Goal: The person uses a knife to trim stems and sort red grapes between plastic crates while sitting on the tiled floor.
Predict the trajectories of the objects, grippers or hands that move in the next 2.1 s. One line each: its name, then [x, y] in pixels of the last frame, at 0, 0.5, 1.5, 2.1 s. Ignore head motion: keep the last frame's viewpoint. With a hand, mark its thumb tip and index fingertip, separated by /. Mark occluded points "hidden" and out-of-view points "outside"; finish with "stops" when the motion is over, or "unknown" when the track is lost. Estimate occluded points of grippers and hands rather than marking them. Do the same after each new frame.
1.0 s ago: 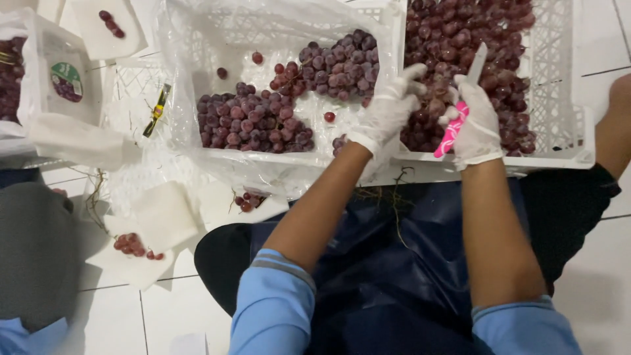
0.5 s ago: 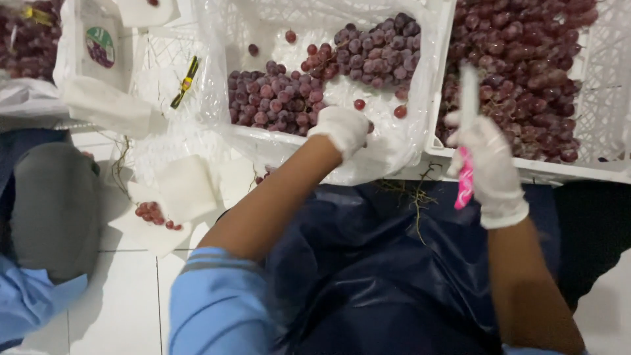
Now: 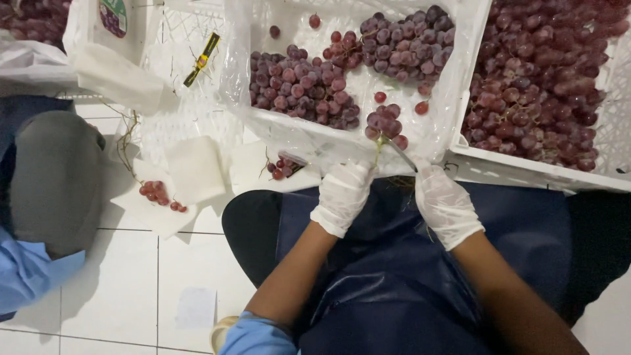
small bunch of red grapes: [385, 124] [375, 129] [403, 164] [384, 159]
left hand: [383, 182]/[382, 172] [378, 170]/[377, 173] [389, 164]/[384, 134] [382, 159]/[378, 146]
right hand: [415, 184]/[418, 163] [413, 182]/[419, 167] [407, 157]/[412, 134] [420, 160]/[405, 142]

